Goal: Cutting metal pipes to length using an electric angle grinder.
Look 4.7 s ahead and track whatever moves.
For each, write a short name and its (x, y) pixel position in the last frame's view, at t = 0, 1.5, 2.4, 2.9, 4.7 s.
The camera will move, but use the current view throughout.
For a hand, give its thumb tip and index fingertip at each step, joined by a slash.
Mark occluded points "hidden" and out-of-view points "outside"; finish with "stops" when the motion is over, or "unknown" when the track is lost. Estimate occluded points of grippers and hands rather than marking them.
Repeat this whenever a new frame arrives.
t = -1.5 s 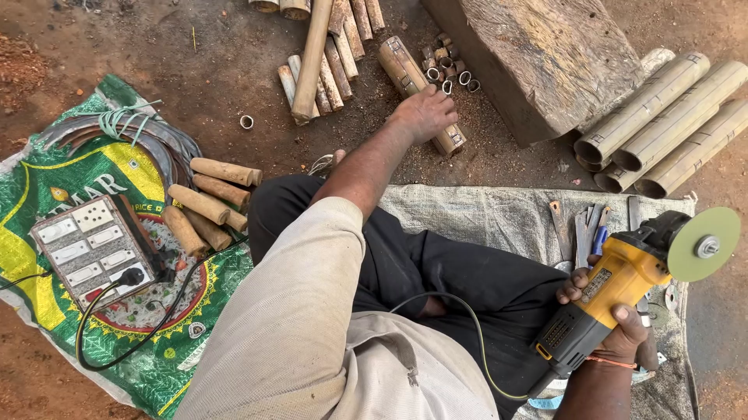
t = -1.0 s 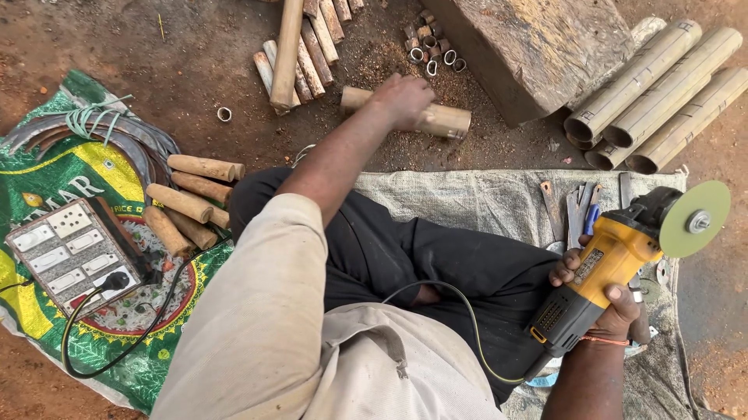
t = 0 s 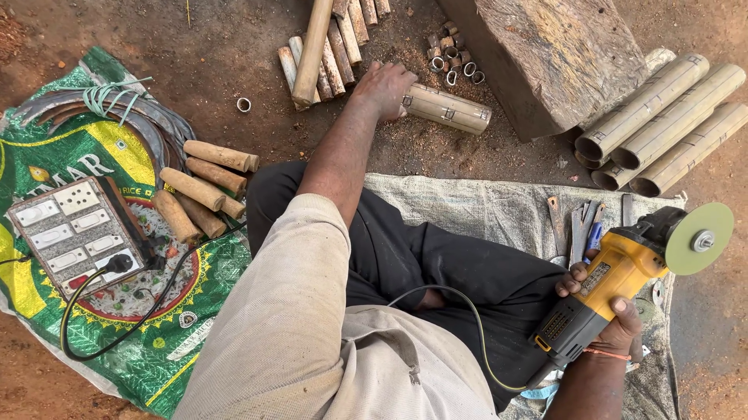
yellow and black angle grinder: (615, 278) (611, 269) (611, 271) (650, 287) (633, 291)
rusty tan metal pipe with marks: (430, 105) (417, 138) outside outside outside
left hand: (396, 114)/(408, 89) (403, 171)/(418, 121) outside (404, 219)/(393, 212) (424, 223)/(413, 215)
right hand: (616, 301)/(592, 262) (614, 291)/(592, 255) (617, 291)/(597, 247) (648, 301)/(630, 259) (645, 309)/(615, 257)

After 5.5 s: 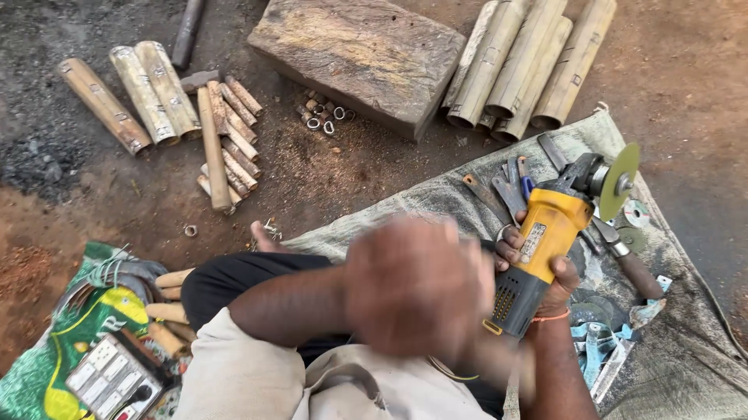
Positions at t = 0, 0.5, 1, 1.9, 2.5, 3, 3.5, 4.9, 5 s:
yellow and black angle grinder: (546, 237) (535, 231) (526, 235) (479, 240) (473, 244) (462, 234) (344, 157) (352, 159) (352, 159)
beige metal pipe with marks: (489, 62) (489, 62) (375, 161) (314, 163) (311, 169) (303, 172) (268, 177) stops
left hand: (464, 303)/(459, 297) (473, 118)/(461, 74) (377, 199)/(391, 182) (332, 197)/(312, 173) (345, 203)/(356, 173) (346, 211)/(358, 178) (334, 189)/(374, 172) (344, 169)/(370, 168) (345, 169)/(371, 168)
right hand: (558, 264)/(522, 219) (548, 254)/(514, 211) (533, 255)/(511, 224) (475, 260)/(467, 228) (468, 260)/(462, 231) (454, 254)/(454, 223) (334, 180)/(345, 156) (360, 178)/(366, 144) (360, 179)/(367, 145)

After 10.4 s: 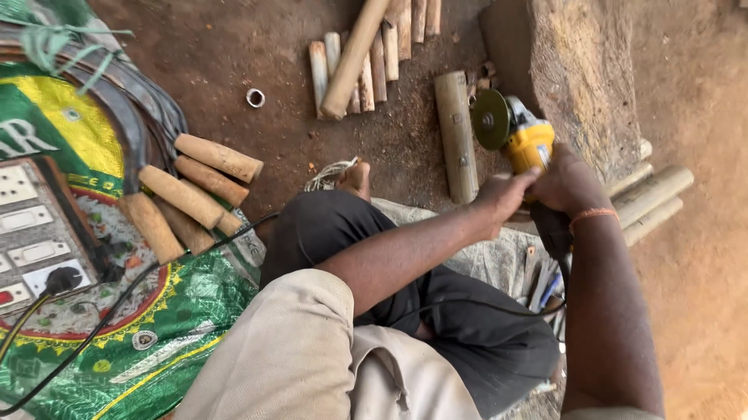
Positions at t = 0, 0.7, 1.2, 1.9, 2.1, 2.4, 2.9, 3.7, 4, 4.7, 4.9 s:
yellow and black angle grinder: (534, 157) (518, 145) (517, 144) (517, 144) (517, 144) (522, 145) (529, 179) (529, 193) (528, 193) (553, 181) (555, 172)
left hand: (534, 170)/(532, 185) (520, 160)/(519, 174) (517, 156)/(521, 171) (515, 160)/(521, 174) (516, 160)/(523, 174) (518, 161)/(526, 175) (536, 195)/(536, 209) (535, 207)/(538, 222) (533, 207)/(538, 222) (550, 201)/(548, 204) (558, 194)/(551, 195)
right hand: (527, 188)/(552, 153) (515, 179)/(542, 153) (511, 178)/(541, 148) (513, 176)/(544, 148) (512, 175)/(545, 148) (516, 174)/(545, 152) (526, 212)/(550, 188) (524, 229)/(553, 200) (521, 228)/(552, 198) (535, 211)/(566, 184) (546, 206)/(580, 180)

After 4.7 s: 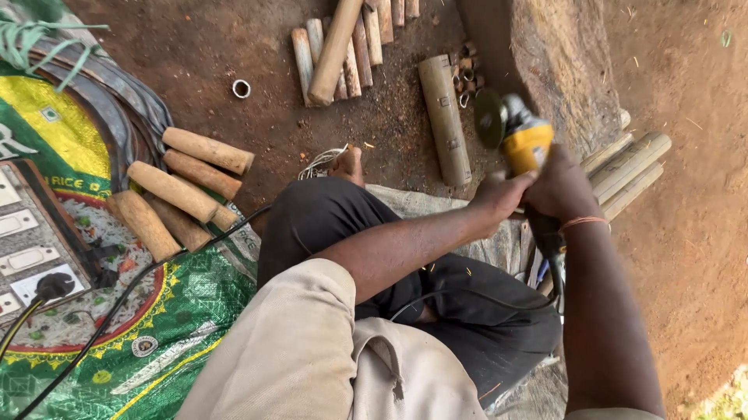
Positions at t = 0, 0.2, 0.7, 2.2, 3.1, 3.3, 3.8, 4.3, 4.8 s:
yellow and black angle grinder: (531, 157) (532, 148) (506, 138) (505, 130) (512, 126) stops
left hand: (529, 177)/(529, 181) (536, 168)/(530, 171) (513, 154)/(508, 165) (504, 147)/(513, 163) (514, 142)/(522, 158) stops
right hand: (516, 188)/(543, 160) (526, 182)/(556, 154) (511, 173)/(531, 145) (501, 160)/(532, 134) (511, 149)/(539, 130) (514, 153)/(536, 139) (519, 153)/(539, 133) stops

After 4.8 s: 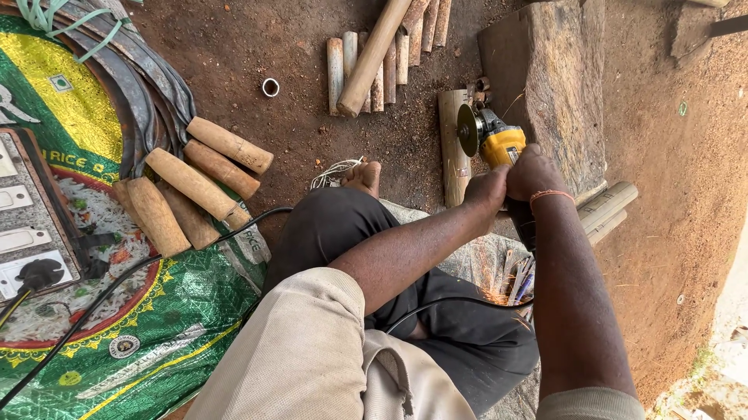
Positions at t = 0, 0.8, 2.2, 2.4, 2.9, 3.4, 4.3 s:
right hand: (506, 176)/(532, 161) (505, 183)/(532, 163) (510, 176)/(530, 163) (506, 182)/(535, 158) (508, 181)/(527, 164) (500, 186)/(519, 173) (508, 187)/(527, 174)

